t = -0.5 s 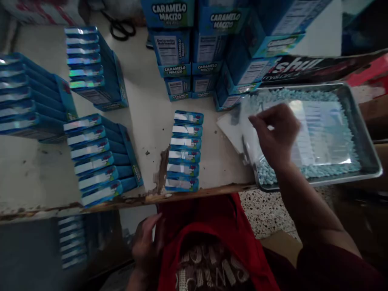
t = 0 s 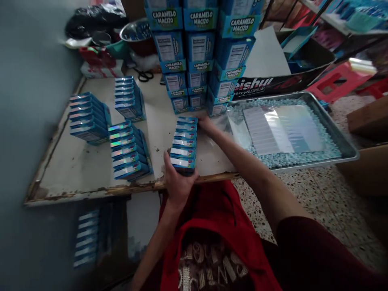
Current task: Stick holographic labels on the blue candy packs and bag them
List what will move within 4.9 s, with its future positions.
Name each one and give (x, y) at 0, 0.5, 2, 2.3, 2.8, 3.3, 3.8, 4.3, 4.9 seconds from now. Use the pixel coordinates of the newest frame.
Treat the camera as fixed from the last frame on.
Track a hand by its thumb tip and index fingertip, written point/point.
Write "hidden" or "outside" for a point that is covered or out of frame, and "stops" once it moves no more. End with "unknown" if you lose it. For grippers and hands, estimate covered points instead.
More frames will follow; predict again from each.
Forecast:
blue candy pack tray: (184, 145) (198, 189) (196, 185) (196, 185) (196, 185) (196, 185) (196, 185) (208, 193) (207, 171)
clear plastic bag: (215, 129) (198, 140) (194, 144) (195, 143) (196, 140) (196, 134) (197, 132) (208, 168) (209, 164)
left hand: (194, 168)/(166, 153) (184, 222)/(186, 194) (184, 159)/(183, 163) (184, 159)/(184, 162) (176, 174)/(181, 171) (179, 188)/(183, 189) (180, 178)/(179, 182) (196, 219)/(194, 219) (204, 207)/(196, 190)
right hand: (192, 120)/(190, 123) (200, 154)/(196, 152) (206, 159)/(207, 163) (205, 160)/(204, 162) (210, 166)/(207, 169) (211, 183)/(207, 180) (212, 182)/(206, 182) (231, 221)/(225, 216) (217, 210)/(222, 184)

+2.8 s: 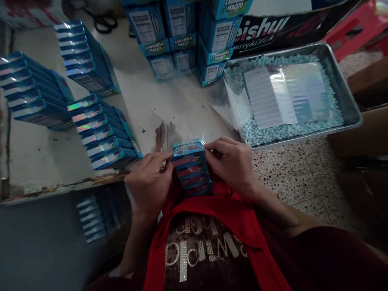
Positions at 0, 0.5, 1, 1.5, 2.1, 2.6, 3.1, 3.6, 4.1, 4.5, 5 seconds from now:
blue candy pack tray: (192, 168) (192, 168) (192, 168) (206, 174) (204, 152) (204, 145) (206, 148) (206, 147) (206, 147) (204, 148) (200, 147)
clear plastic bag: (187, 117) (187, 109) (187, 106) (204, 148) (205, 144) (206, 137) (207, 141) (207, 140) (207, 140) (206, 141) (200, 141)
left hand: (168, 160)/(173, 155) (173, 173)/(177, 175) (173, 162)/(174, 165) (195, 199)/(193, 198) (202, 186)/(192, 171) (200, 175)/(196, 166) (191, 175)/(187, 168) (189, 172)/(196, 165) (193, 173)/(189, 167) (189, 172)/(190, 171) (195, 188)/(196, 189)
right hand: (207, 148)/(204, 150) (209, 166)/(204, 163) (209, 164)/(203, 164) (230, 198)/(224, 194) (216, 189)/(220, 164) (214, 175)/(214, 161) (219, 178)/(222, 172) (211, 177)/(206, 182) (211, 175)/(209, 181) stops

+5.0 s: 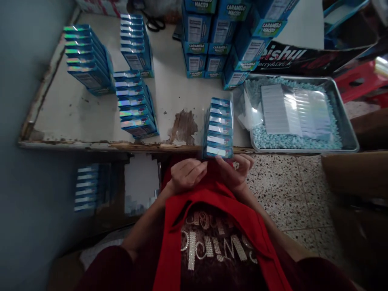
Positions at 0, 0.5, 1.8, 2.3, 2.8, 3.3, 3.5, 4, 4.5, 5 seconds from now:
blue candy pack tray: (219, 129) (213, 128) (202, 125) (203, 125) (201, 127) (210, 127) (212, 125) (215, 122) (216, 121) (217, 125)
clear plastic bag: (219, 124) (215, 125) (205, 123) (206, 122) (204, 123) (213, 123) (214, 121) (217, 119) stops
left hand: (205, 166)/(207, 165) (206, 161)/(194, 136) (198, 146)/(193, 152) (194, 147)/(188, 159) (205, 171)/(207, 159) (209, 170)/(209, 153) (208, 171)/(209, 151) (207, 161)/(208, 151) (207, 157)/(208, 148) (199, 169)/(205, 161)
right hand: (221, 161)/(219, 162) (226, 163)/(242, 146) (203, 157)/(203, 149) (205, 152)/(198, 150) (202, 152)/(199, 152) (200, 152)/(198, 154) (200, 151)/(199, 154) (200, 147)/(201, 154) (201, 147)/(202, 154) (200, 153)/(201, 155)

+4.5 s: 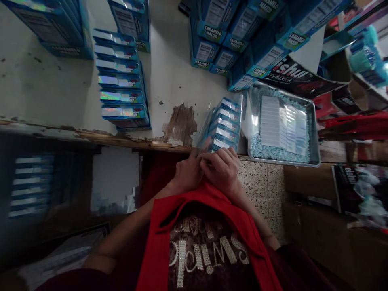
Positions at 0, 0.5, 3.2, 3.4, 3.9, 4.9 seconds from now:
blue candy pack tray: (223, 127) (222, 129) hidden hidden hidden outside
blue candy pack tray: (121, 81) (121, 81) (121, 81) (121, 81) (131, 83) (197, 146)
clear plastic bag: (224, 123) (223, 124) hidden hidden hidden outside
clear plastic bag: hidden hidden (248, 113) (248, 113) (252, 108) (227, 78)
left hand: (205, 162)/(205, 151) (194, 173)/(199, 164) unknown
right hand: (205, 154)/(203, 161) (204, 160)/(204, 163) (257, 144)/(261, 137) (270, 156)/(273, 145) (242, 128)/(238, 127) (241, 84)/(243, 76)

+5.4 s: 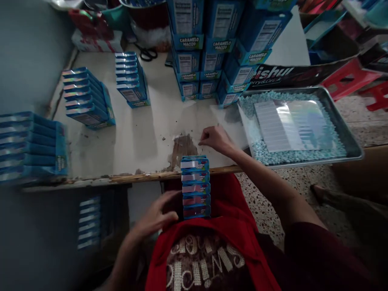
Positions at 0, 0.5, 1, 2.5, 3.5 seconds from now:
right hand: (199, 143)/(201, 142) (199, 148)/(201, 150) (208, 152)/(206, 156) (210, 178)/(204, 176) (217, 175)/(216, 180)

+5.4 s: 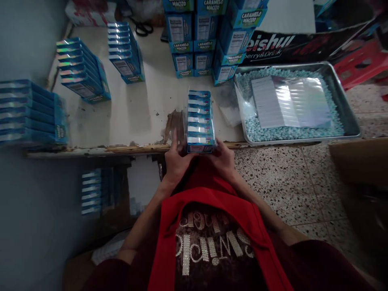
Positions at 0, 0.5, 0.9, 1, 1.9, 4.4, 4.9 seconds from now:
blue candy pack tray: (200, 122) (199, 120) (199, 122) (199, 122) (198, 120) outside outside
clear plastic bag: (198, 120) (196, 120) (198, 124) (199, 124) (199, 123) outside outside
clear plastic bag: hidden hidden hidden hidden (243, 95) (243, 95) (248, 85)
left hand: (198, 151)/(180, 130) (195, 157)/(173, 127) (178, 102)/(183, 103) (175, 88)/(182, 94) (182, 78)/(181, 90) (126, 92)/(103, 82) (148, 82)/(105, 62)
right hand: (205, 153)/(210, 135) (206, 156)/(215, 134) (223, 114)/(215, 109) (222, 101)/(216, 98) (213, 80)/(209, 89) (227, 124)/(228, 114) (236, 111)/(236, 106)

